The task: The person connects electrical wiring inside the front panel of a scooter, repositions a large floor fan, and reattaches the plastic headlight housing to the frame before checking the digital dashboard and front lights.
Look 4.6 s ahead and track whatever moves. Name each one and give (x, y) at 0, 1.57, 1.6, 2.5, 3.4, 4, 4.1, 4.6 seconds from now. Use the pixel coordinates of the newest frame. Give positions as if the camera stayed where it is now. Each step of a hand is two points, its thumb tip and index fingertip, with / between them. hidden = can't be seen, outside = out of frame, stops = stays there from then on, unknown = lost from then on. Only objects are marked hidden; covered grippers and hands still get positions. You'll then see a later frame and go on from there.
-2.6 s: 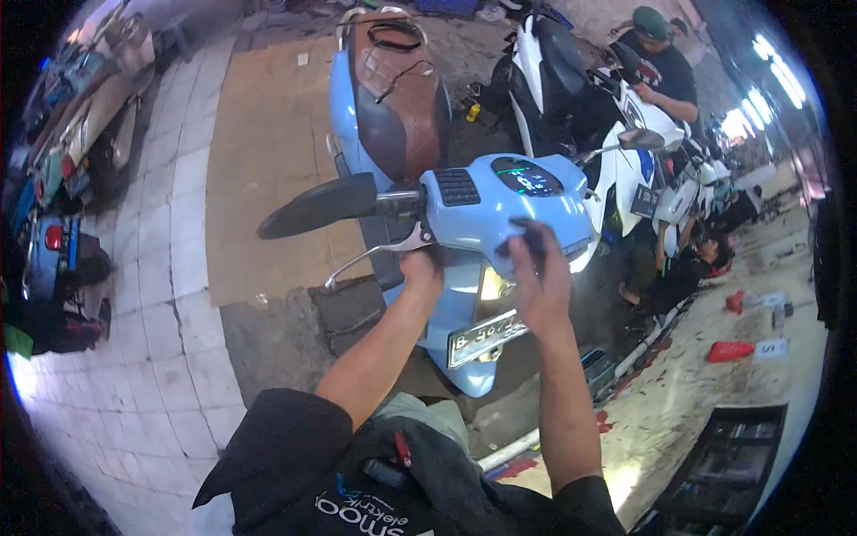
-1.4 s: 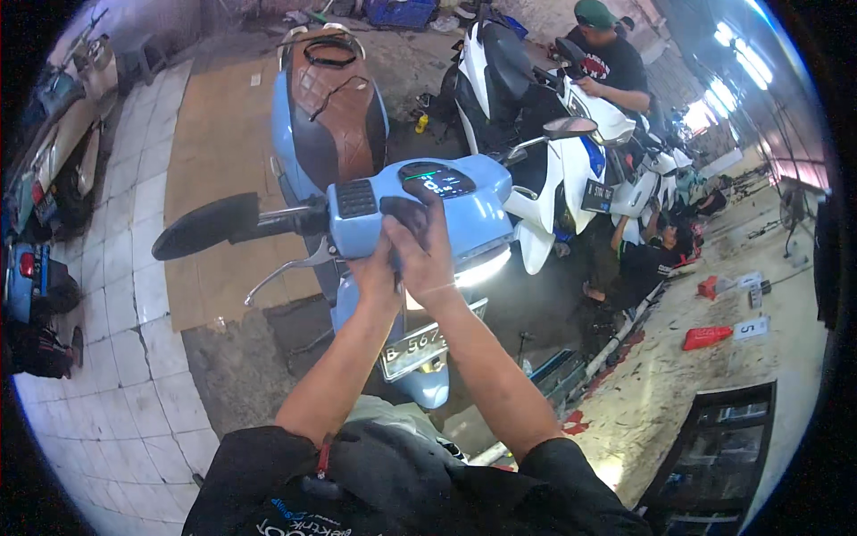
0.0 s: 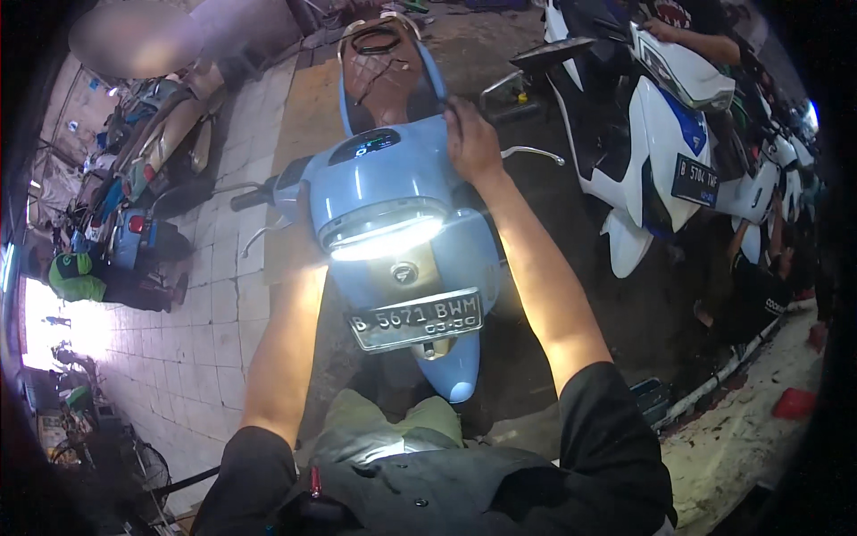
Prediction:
black headlight trim ring: (376, 39) (376, 39) (376, 39) (376, 39) (312, 179) (279, 338) (293, 345) (370, 260)
left hand: (303, 182)/(337, 173) (260, 267)/(266, 263) (263, 258)/(269, 254) (372, 70)/(369, 68) (309, 174)/(311, 172) (293, 318)/(312, 307) (305, 320)/(319, 310) (360, 287)/(363, 273)
right hand: (450, 116)/(452, 98) (390, 193)/(455, 187) (392, 197)/(458, 189) (331, 374)/(345, 389) (285, 337)/(292, 342) (318, 391)/(328, 367) (336, 408)/(352, 391) (456, 283)/(485, 272)

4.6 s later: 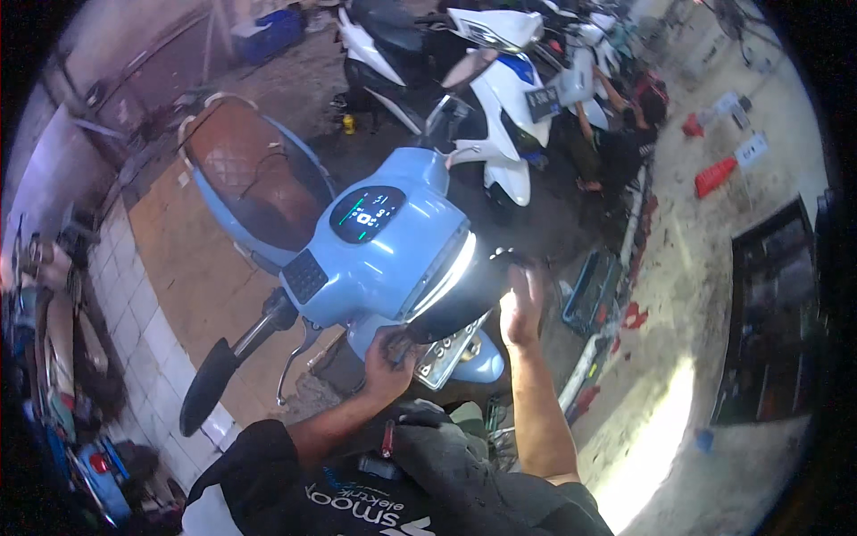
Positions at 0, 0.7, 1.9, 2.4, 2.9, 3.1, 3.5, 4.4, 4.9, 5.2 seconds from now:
black headlight trim ring: (462, 300) (436, 279) (429, 275) (438, 275) (444, 282) (442, 279) (449, 264) (438, 263) (430, 275) (445, 261)
left hand: (414, 345)/(406, 333) (407, 323)/(391, 322) (415, 312)/(353, 293) (413, 328)/(398, 244) (422, 329)/(405, 247) (416, 328)/(404, 245) (451, 300)/(432, 215) (450, 275)/(452, 205) (451, 245)/(441, 203) (353, 344)/(350, 332)
right hand: (512, 272)/(511, 254) (461, 261)/(463, 215) (462, 236)/(445, 230) (486, 214)/(457, 204) (521, 197)/(498, 186) (506, 176)/(486, 171) (497, 248)/(494, 240) (537, 277)/(538, 261) (491, 214)/(478, 207) (512, 320)/(510, 326)

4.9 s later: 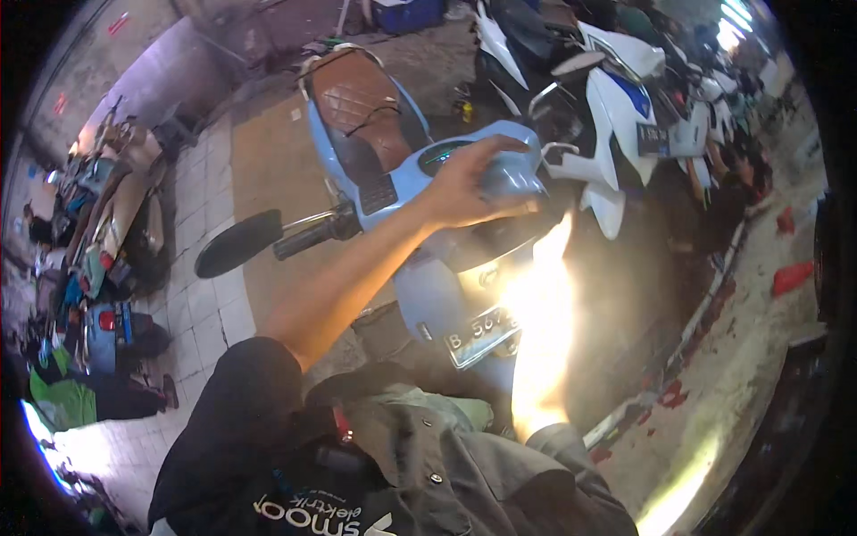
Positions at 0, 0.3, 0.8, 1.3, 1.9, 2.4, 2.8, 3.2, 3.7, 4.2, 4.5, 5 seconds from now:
black headlight trim ring: (493, 236) (511, 228) (511, 228) (511, 228) (511, 228) (511, 228) (511, 228) (511, 228) hidden hidden hidden hidden
yellow and black screwdriver: hidden hidden hidden hidden (451, 251) (451, 251) (451, 251) (451, 251) (451, 251) (438, 238) (439, 233) (447, 232)
left hand: (521, 210)/(522, 168) (395, 286)/(397, 275) (381, 225)/(407, 204) (364, 235)/(375, 228) (415, 379)/(413, 380) (489, 362)/(471, 364) (586, 362)/(571, 366) (636, 337)/(624, 339) (544, 275)/(542, 267) (525, 257)/(532, 251) (525, 261)/(531, 257) (527, 263)/(534, 260)
right hand: (570, 220)/(561, 212) (557, 333)/(552, 339) (418, 244)/(414, 195) (429, 303)/(405, 260) (649, 356)/(652, 363) (627, 306)/(628, 307) (622, 294)/(618, 293) (640, 269)/(633, 269) (505, 259)/(495, 250) (435, 240)/(428, 231) (438, 231)/(429, 220) (403, 270)/(399, 268)

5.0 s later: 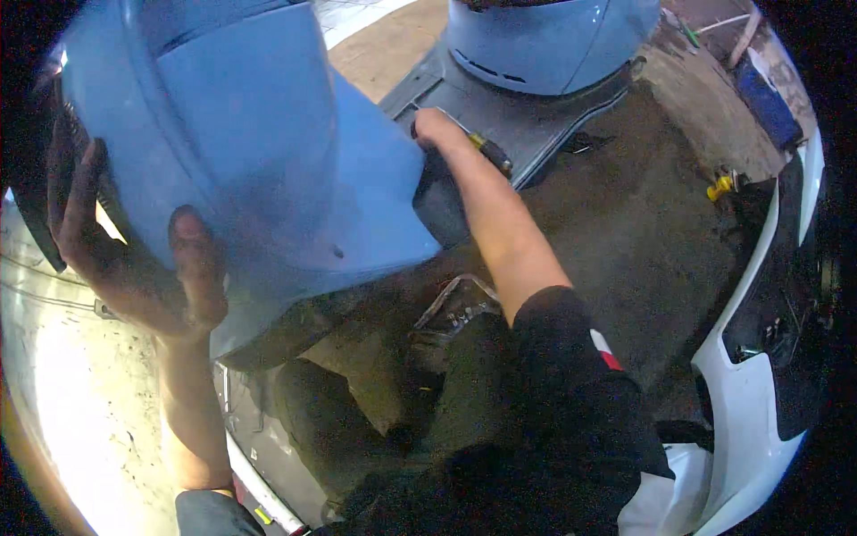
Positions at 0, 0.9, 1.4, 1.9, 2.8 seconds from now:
black-handled screwdriver: (416, 130) (446, 307) (534, 329) (557, 341) (499, 326)
left hand: (185, 196)/(85, 142) (425, 295)/(434, 296) (427, 369)/(424, 322) (422, 355)/(436, 321) (466, 342)/(464, 322)
right hand: (409, 138)/(413, 133) (442, 318)/(449, 292) (531, 343)/(529, 319) (536, 348)/(547, 337) (490, 336)/(493, 329)

